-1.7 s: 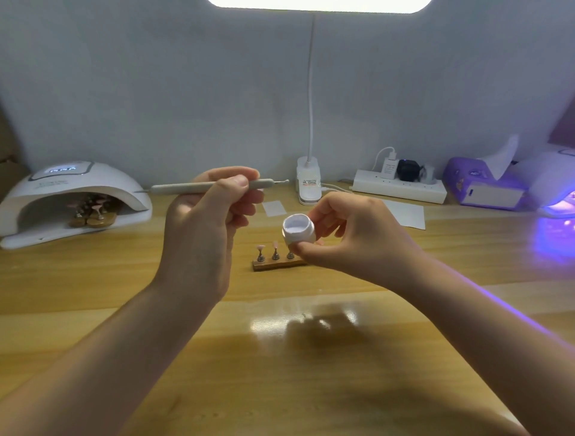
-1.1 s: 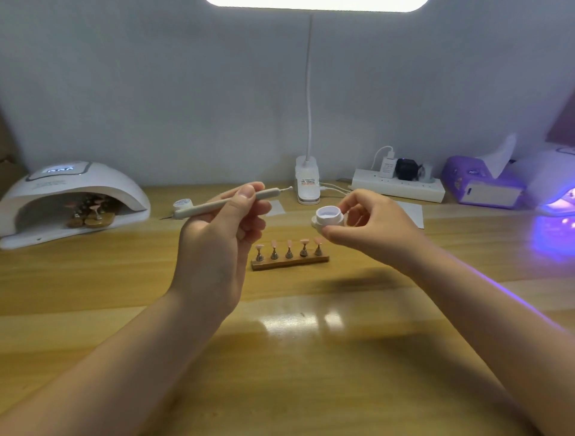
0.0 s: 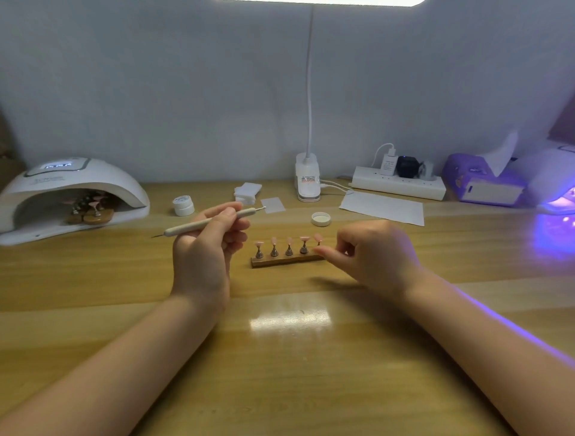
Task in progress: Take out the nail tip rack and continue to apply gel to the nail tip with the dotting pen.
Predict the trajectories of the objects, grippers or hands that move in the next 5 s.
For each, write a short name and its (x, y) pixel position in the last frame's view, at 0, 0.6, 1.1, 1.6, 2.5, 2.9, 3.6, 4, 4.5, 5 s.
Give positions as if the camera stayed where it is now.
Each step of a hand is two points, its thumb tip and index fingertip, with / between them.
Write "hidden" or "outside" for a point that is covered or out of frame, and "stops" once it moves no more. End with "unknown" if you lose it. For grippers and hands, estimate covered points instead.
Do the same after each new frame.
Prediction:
white dotting pen: (209, 222) (220, 235) (231, 237) (237, 238) (252, 248) (252, 247) (245, 246) (251, 252) stops
pink nail tip on metal stand: (318, 242) (319, 243) (317, 245) (307, 243) (302, 246) stops
left hand: (230, 210)/(241, 205) (239, 226)/(249, 223) (254, 229)/(264, 227) (262, 224)/(271, 224) (278, 237)/(285, 237) (279, 237)/(286, 236) (273, 230)/(280, 229) (276, 242)/(287, 239) stops
right hand: (316, 247)/(341, 257) (314, 242)/(315, 242) (317, 240)/(313, 242) (302, 241)/(302, 244) (301, 247)/(296, 241) stops

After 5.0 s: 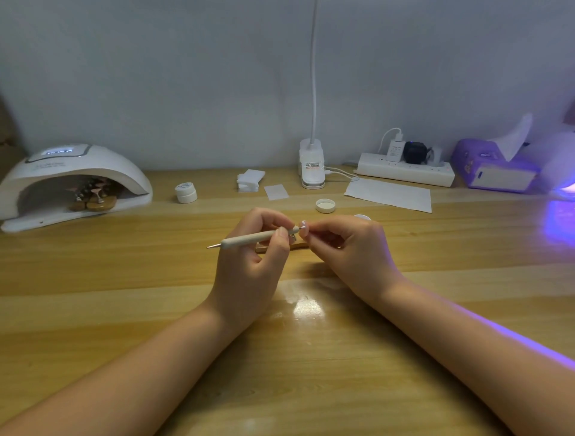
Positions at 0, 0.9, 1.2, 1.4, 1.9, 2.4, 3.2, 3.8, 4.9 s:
left hand: (283, 228)/(293, 227) (279, 223)/(287, 223) (284, 224)/(292, 225) (284, 224)/(292, 224) (283, 223)/(291, 224) (278, 218)/(285, 217) (285, 224)/(294, 223) stops

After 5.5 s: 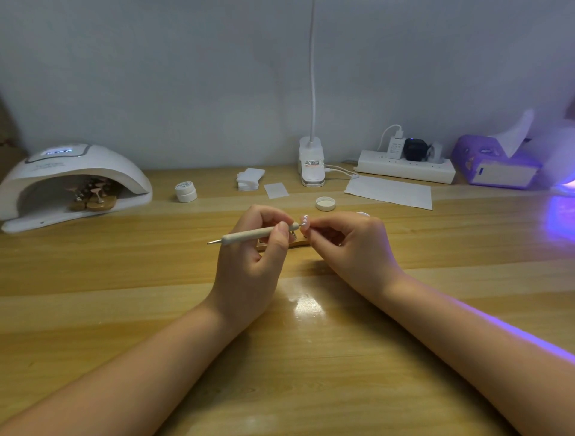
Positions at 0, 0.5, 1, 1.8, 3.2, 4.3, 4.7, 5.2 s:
pink nail tip on metal stand: (305, 224) (306, 224) (306, 223) (306, 222) (304, 224) (323, 227) stops
left hand: (286, 221)/(292, 221) (283, 223)/(292, 222) (279, 220)/(288, 217) (285, 223)/(293, 220) (284, 222)/(293, 216) (275, 216)/(285, 210) stops
right hand: (306, 228)/(302, 220) (306, 228)/(301, 221) (307, 227)/(302, 220) (307, 227)/(303, 216) (306, 228)/(301, 219) (323, 223)/(320, 224) (345, 204)/(358, 189) (350, 231)/(365, 194)

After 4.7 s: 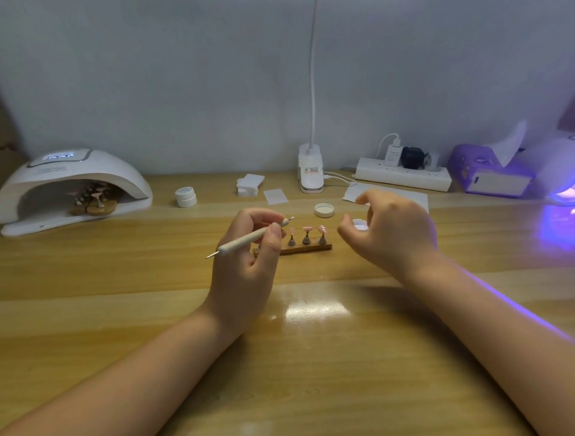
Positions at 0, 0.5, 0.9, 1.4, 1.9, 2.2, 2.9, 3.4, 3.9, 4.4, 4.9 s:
white dotting pen: (251, 237) (251, 238) (252, 224) (261, 217) (253, 211) (232, 198) (231, 198) (255, 204) (234, 190) (228, 191) (224, 202)
small open white gel jar: (359, 226) (358, 230) (339, 205) (308, 222) (307, 222) (303, 216) (316, 206) (303, 212) (306, 209) (300, 216) (350, 214)
left hand: (277, 225)/(284, 219) (278, 224)/(285, 218) (283, 212)/(291, 213) (292, 209)/(298, 209) (285, 201)/(294, 204) (251, 183)/(272, 191) (254, 186)/(268, 187) (284, 197)/(289, 194) (257, 175)/(268, 183) (234, 168)/(249, 187) (242, 192)/(256, 192)
right hand: (343, 211)/(356, 196) (348, 237)/(363, 201) (330, 218)/(344, 167) (301, 236)/(306, 178) (299, 237)/(305, 178) (290, 233)/(311, 172) (302, 219)/(328, 166) (292, 229)/(306, 173) (295, 226)/(311, 169) (288, 232)/(306, 173) (338, 218)/(360, 183)

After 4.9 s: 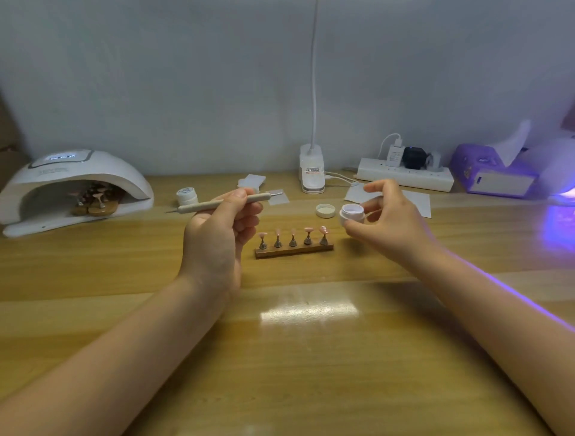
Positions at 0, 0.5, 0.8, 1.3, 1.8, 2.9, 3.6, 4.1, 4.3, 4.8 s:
white dotting pen: (225, 202) (225, 215) (231, 215) (240, 222) (245, 225) (250, 229) (249, 227) (252, 231) stops
small open white gel jar: (351, 215) (357, 228) (357, 226) stops
left hand: (243, 193)/(257, 193) (244, 204)/(254, 203) (250, 205)/(260, 204) (260, 210)/(269, 210) (267, 214)/(274, 214) (267, 221)/(277, 222) (275, 219)/(286, 220) (279, 223)/(290, 223) stops
right hand: (340, 218)/(361, 183) (347, 231)/(360, 192) (310, 233)/(314, 239) (314, 235)/(316, 240) (316, 227)/(320, 237) (312, 238)/(312, 242) (308, 242)/(301, 238) stops

